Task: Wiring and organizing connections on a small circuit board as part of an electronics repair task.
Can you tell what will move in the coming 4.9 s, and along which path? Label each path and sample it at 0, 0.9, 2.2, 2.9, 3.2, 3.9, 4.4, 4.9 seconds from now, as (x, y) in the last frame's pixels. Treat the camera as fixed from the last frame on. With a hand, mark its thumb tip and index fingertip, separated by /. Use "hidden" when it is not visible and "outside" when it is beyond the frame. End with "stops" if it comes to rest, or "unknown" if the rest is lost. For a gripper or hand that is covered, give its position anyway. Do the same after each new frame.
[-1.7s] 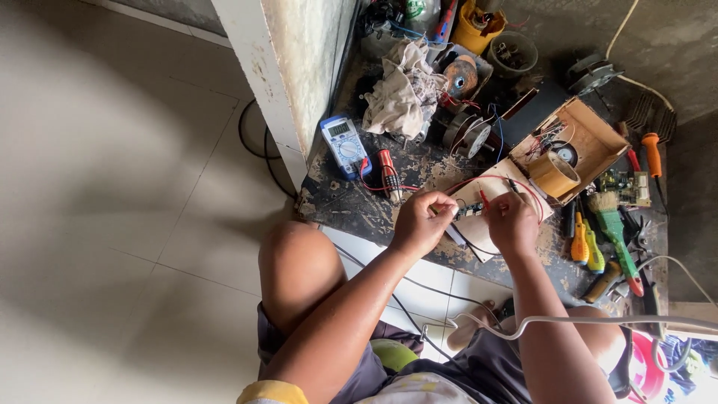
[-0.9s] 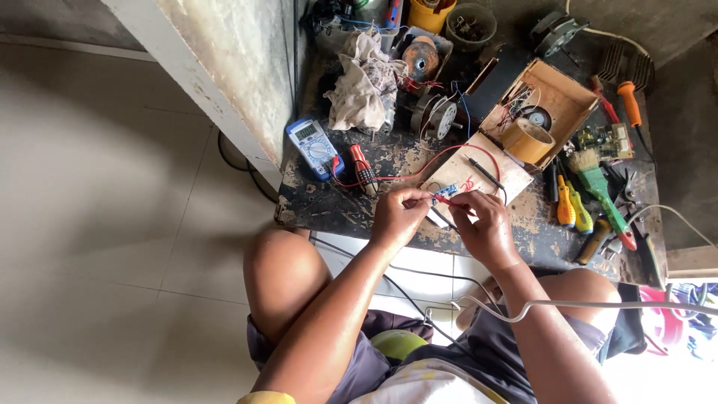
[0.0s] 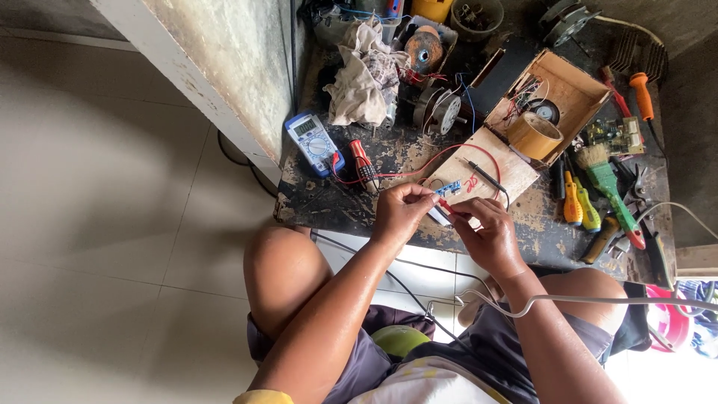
red multimeter probe: (447, 208) (473, 225) hidden hidden hidden hidden hidden hidden
left hand: (438, 199)/(437, 195) (457, 226)/(459, 224) (471, 243)/(468, 243) (475, 250)/(471, 253) (472, 250)/(468, 253) (469, 257)/(462, 258) (466, 265)/(461, 265) (471, 270)/(466, 268)
right hand: (453, 217)/(450, 212) (487, 192)/(482, 171) (476, 229)/(470, 218) (483, 244)/(474, 235) (480, 246)/(472, 236) (472, 251)/(469, 243) (472, 253)/(469, 245) (475, 259)/(473, 248)

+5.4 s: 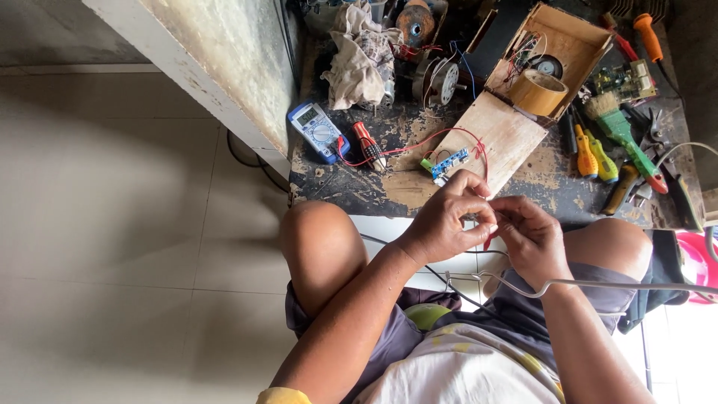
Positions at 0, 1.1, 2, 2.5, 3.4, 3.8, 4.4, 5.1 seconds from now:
brown tape roll: (537, 92) (537, 92) (529, 88) (642, 60) (615, 82) stops
green circuit board with wires: (524, 52) (524, 52) (524, 52) (524, 52) (524, 52) (533, 37) (496, 90) (490, 114)
small blue circuit board: (450, 164) (450, 164) (450, 164) (450, 164) (453, 140) (453, 136) (459, 122) (459, 122)
red multimeter probe: (489, 238) (511, 84) (478, 83) (452, 104) hidden hidden hidden (451, 100)
grey cable with stripped ends: hidden hidden (443, 180) (436, 191) (426, 209) (429, 213) (437, 204) (444, 207)
left hand: (489, 226)/(488, 225) (457, 165)/(454, 164) (479, 121)/(467, 116) (457, 166)/(457, 142) (451, 148)/(450, 132) (449, 152)/(442, 135) (478, 135)/(466, 115) (477, 145)/(478, 128)
right hand: (491, 217)/(488, 207) (502, 109)/(504, 84) (535, 92)/(533, 74) (635, 74)/(649, 55) (535, 68)/(536, 34) (552, 50)/(540, 28) (513, 109)/(499, 109) (501, 136)/(491, 131)

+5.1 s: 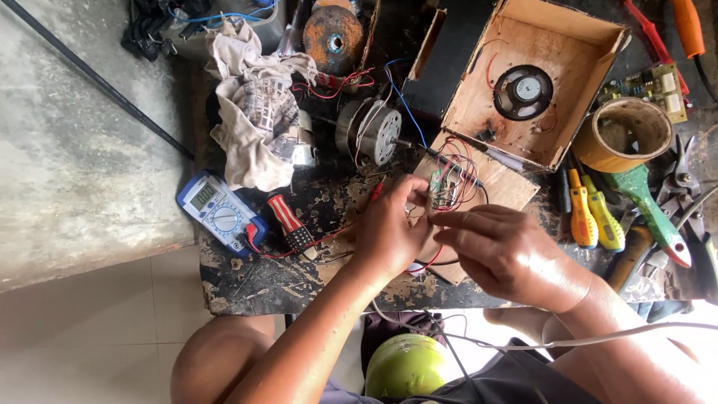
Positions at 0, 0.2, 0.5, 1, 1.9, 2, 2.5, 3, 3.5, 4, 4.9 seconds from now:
green circuit board with wires: (442, 187) (436, 177) (406, 146) (365, 128) (359, 133) (363, 135) (401, 151) (422, 166) (415, 169) (397, 174) (386, 187)
grey cable with stripped ends: (388, 318) (389, 315) (383, 304) (370, 291) (356, 296) (358, 296) (369, 298) (378, 304) (381, 308) (373, 307) (365, 310)
left hand: (430, 215)/(431, 193) (428, 207)/(424, 187) (402, 182)/(391, 162) (363, 163)/(346, 140) (366, 169)/(353, 145) (369, 171)/(358, 148) (393, 179)/(390, 156) (406, 191)/(407, 164) (401, 179)/(395, 166) (374, 176)/(385, 178) (368, 178)/(367, 184)
right hand: (451, 249)/(437, 238) (469, 228)/(452, 214) (459, 227)/(449, 211) (453, 203)/(443, 196) (469, 153)/(482, 123) (473, 155)/(484, 126) (476, 166)/(482, 132) (432, 201)/(440, 154) (409, 203)/(429, 168) (405, 206)/(418, 165) (388, 216)/(403, 180)

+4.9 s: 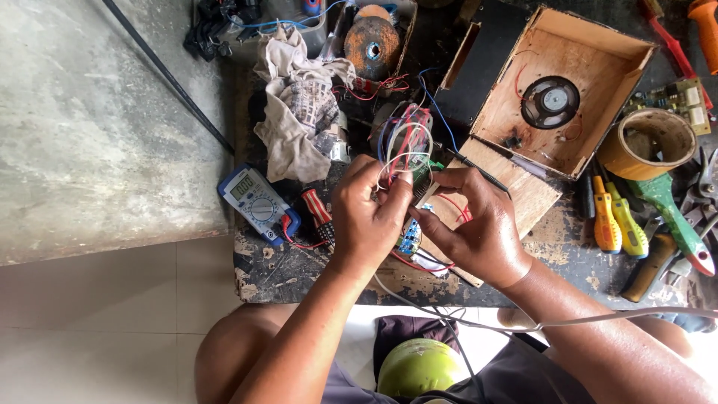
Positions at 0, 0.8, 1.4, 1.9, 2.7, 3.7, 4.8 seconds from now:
green circuit board with wires: (421, 180) (422, 182) (413, 185) (416, 184) (444, 206) (449, 214) (442, 206)
left hand: (403, 172)/(401, 178) (407, 164)/(406, 182) (395, 165)/(397, 190) (398, 163)/(389, 193) (427, 181)/(420, 199) (449, 189)/(434, 206) (436, 185)/(425, 199)
right hand: (418, 210)/(435, 176) (418, 207)/(438, 163) (411, 215)/(431, 168) (458, 193)/(463, 153) (449, 228)/(469, 226) (464, 210)/(461, 175) (458, 210)/(454, 177)

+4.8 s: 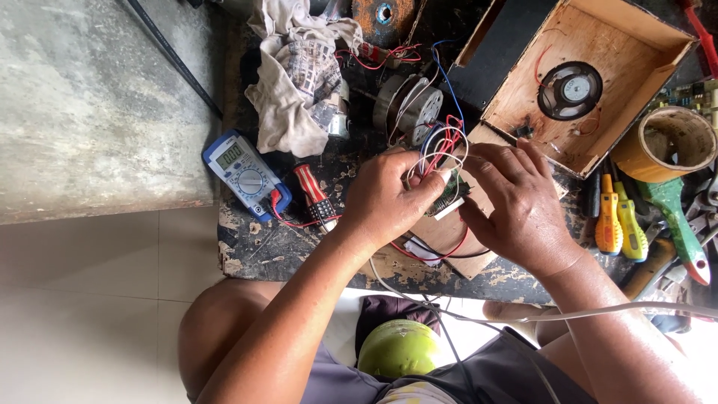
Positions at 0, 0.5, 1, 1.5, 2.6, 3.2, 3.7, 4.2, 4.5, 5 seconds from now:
green circuit board with wires: (447, 195) (440, 190) (428, 190) (427, 189) (431, 196) (435, 197) (437, 213) (421, 248) (423, 244) (432, 223)
grey cable with stripped ends: (388, 287) (387, 289) (384, 287) (384, 287) (388, 288) (385, 294) (382, 342) (366, 355) (350, 347) (328, 326)
left hand: (444, 173)/(430, 186) (431, 162)/(421, 179) (419, 156)/(416, 173) (420, 157)/(418, 171) (439, 160)/(425, 145) (413, 150)/(398, 130) (389, 232)/(365, 188) (362, 258)/(363, 251) (325, 252)/(327, 235) (223, 238)/(259, 223)
right hand: (461, 200)/(462, 165) (441, 203)/(454, 181) (442, 206)/(441, 194) (447, 200)/(443, 195) (461, 200)/(452, 202) (474, 196)/(460, 206) (471, 212)/(455, 224) (451, 241)/(444, 255) (451, 234)/(443, 254) (465, 216)/(456, 236)

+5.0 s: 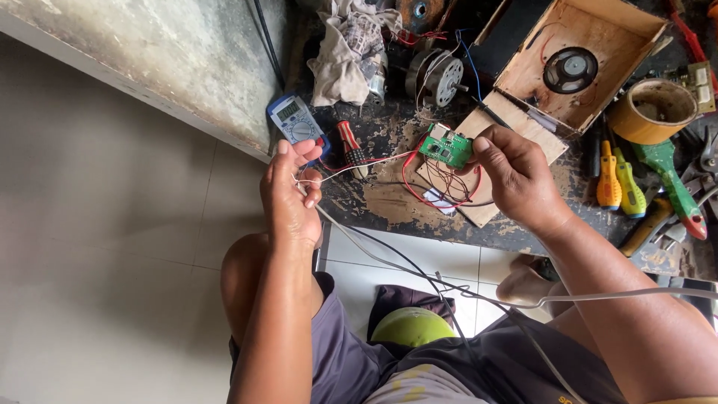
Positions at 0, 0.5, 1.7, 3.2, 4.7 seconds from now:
green circuit board with wires: (448, 147) (463, 126) (428, 145) (410, 150) (420, 179)
grey cable with stripped ends: (353, 239) (342, 221) (381, 248) (406, 245) (403, 256)
left hand: (283, 143)/(308, 145) (282, 160)/(291, 143) (374, 163)/(372, 155) (408, 178)/(384, 145) (406, 193)/(414, 162)
right hand: (474, 137)/(467, 160) (492, 121)/(479, 143) (458, 137)/(447, 159) (437, 152)/(424, 170) (428, 190)/(422, 151)

